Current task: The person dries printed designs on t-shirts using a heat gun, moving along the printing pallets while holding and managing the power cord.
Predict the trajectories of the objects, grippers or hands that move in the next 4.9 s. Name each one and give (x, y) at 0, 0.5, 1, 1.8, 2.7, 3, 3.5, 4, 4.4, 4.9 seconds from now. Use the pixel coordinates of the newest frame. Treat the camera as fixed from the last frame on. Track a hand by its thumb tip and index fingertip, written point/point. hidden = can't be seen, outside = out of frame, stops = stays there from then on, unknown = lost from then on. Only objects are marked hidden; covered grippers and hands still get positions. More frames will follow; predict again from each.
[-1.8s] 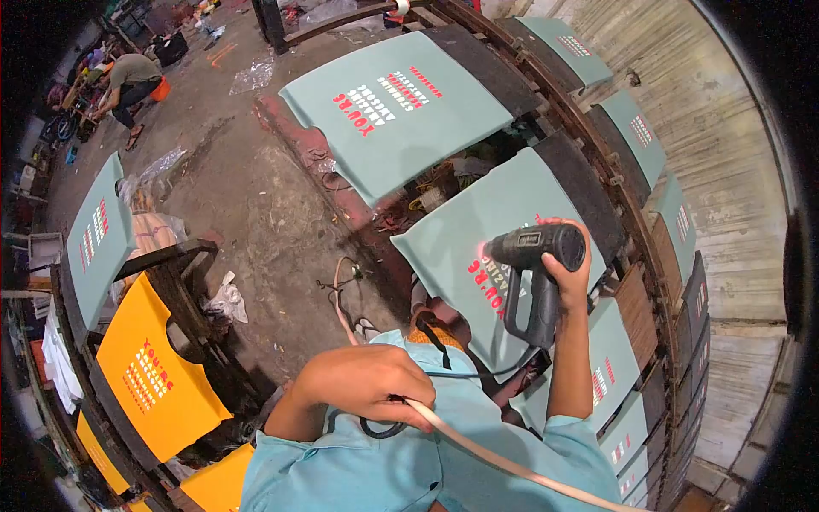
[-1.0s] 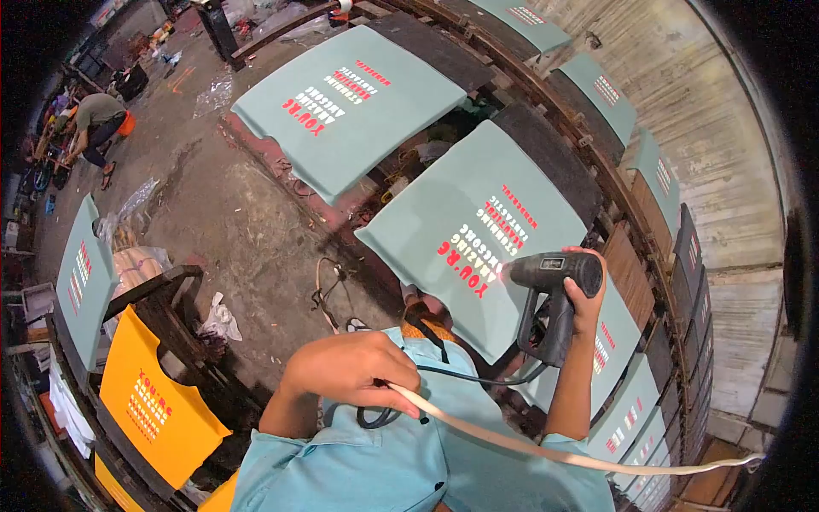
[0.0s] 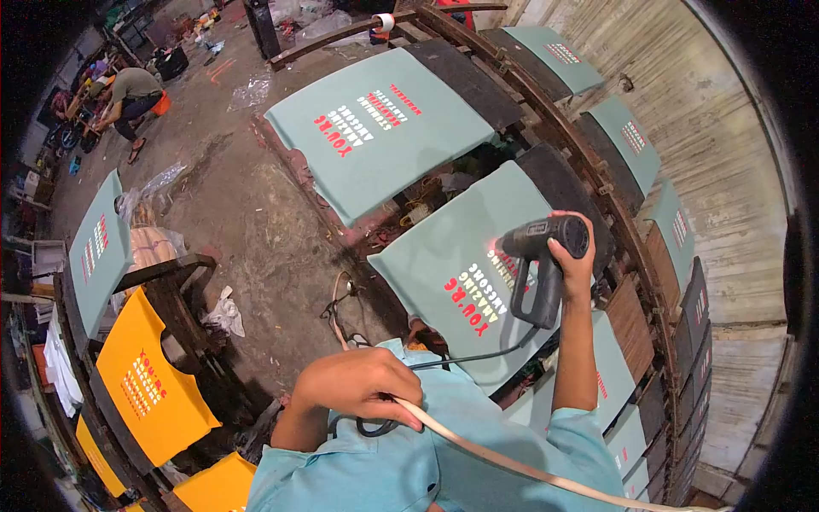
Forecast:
black heat gun: (543, 251) (594, 309) (402, 140) (311, 80) (334, 83) (368, 81) (359, 60) (354, 48) (384, 57) (208, 30)
beige extension cord: (505, 462) (465, 453) (380, 298) (182, 152) (189, 133) (211, 115) (222, 97) (222, 99) (222, 125) (215, 124)
left hand: (414, 433)/(407, 417) (378, 402)/(367, 381) (309, 259)/(304, 238) (170, 154)/(177, 148) (179, 138)/(185, 130) (192, 124)/(197, 118) (198, 106)/(203, 105) (193, 108)/(196, 107) (196, 117)/(195, 116) (185, 105)/(202, 74)
right hand: (547, 247)/(562, 218) (613, 303)/(630, 288) (407, 142)/(429, 105) (313, 69)/(336, 49) (335, 73)/(365, 56) (372, 69)/(402, 57) (364, 49)/(386, 36) (356, 38)/(378, 27) (390, 41)/(423, 29) (166, 53)/(178, 13)

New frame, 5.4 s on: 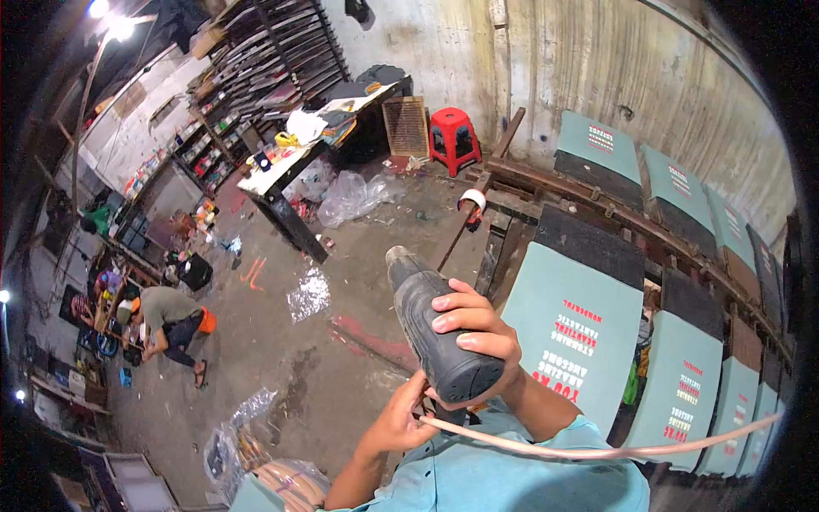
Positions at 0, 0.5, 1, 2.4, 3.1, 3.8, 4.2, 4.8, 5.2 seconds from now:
black heat gun: (435, 329) (442, 240) (441, 222) (478, 271) (440, 388) (339, 496) (257, 473) (370, 406) (341, 391)
beige extension cord: (576, 454) (587, 384) (638, 333) (606, 360) (534, 477) (385, 220) (429, 155) (500, 166) (427, 81)
left hand: (436, 414)/(440, 362) (428, 330)/(431, 296) (447, 286)/(443, 275) (455, 337)/(462, 313) (370, 408)/(371, 391) (302, 238)/(300, 237) (370, 178)/(368, 182) (348, 172)/(347, 177) (368, 83)/(390, 81)
right hand: (437, 409)/(462, 340) (404, 287)/(414, 254) (576, 341)/(610, 339) (470, 342)/(502, 324) (388, 386)/(402, 384) (336, 461)/(341, 473) (263, 456)/(271, 467) (373, 386)/(376, 393) (345, 394)/(344, 390)

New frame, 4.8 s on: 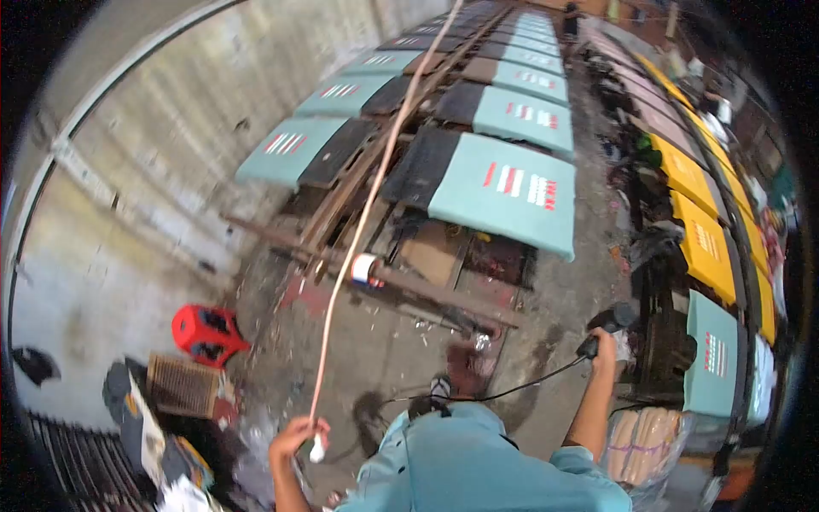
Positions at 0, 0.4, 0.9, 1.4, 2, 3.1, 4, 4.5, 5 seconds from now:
black heat gun: (612, 321) (587, 381) outside (512, 490) (518, 478) outside outside outside outside
beige extension cord: (371, 198) (219, 243) (214, 216) (212, 146) (201, 4) (204, 130) (212, 274) (286, 244) (353, 221)
left hand: (319, 429)/(325, 432) (173, 353)/(175, 318) (144, 282)/(144, 273) (59, 256)/(75, 231) unknown
right hand: (594, 330)/(595, 329) (589, 374)/(586, 378) (539, 511)/(539, 510) (528, 503)/(522, 502) (559, 482)/(555, 483) outside unknown

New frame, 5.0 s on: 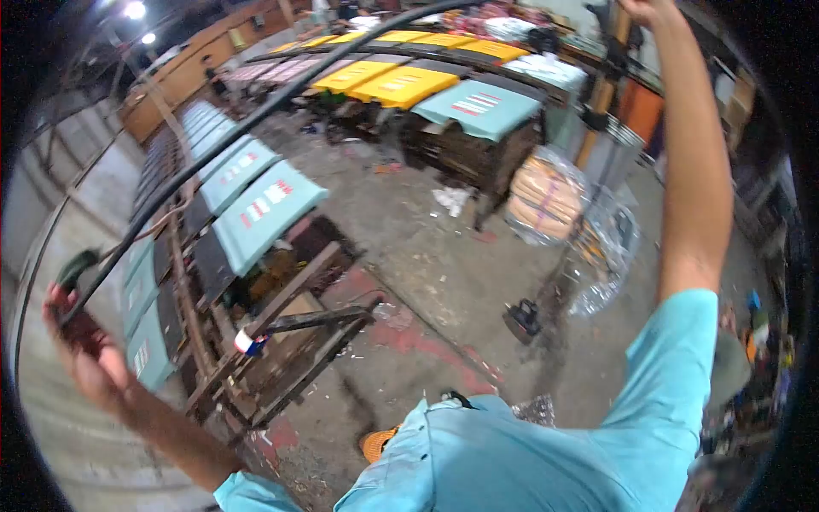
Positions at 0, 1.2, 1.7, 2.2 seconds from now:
black heat gun: (522, 321) (403, 348) (396, 348) (416, 318)
left hand: (55, 328)/(50, 301) (110, 311)/(113, 262) (311, 65)/(313, 76) (238, 30)/(244, 20)
right hand: outside outside/(423, 13) (350, 9)/(341, 27) (432, 308)/(432, 330)

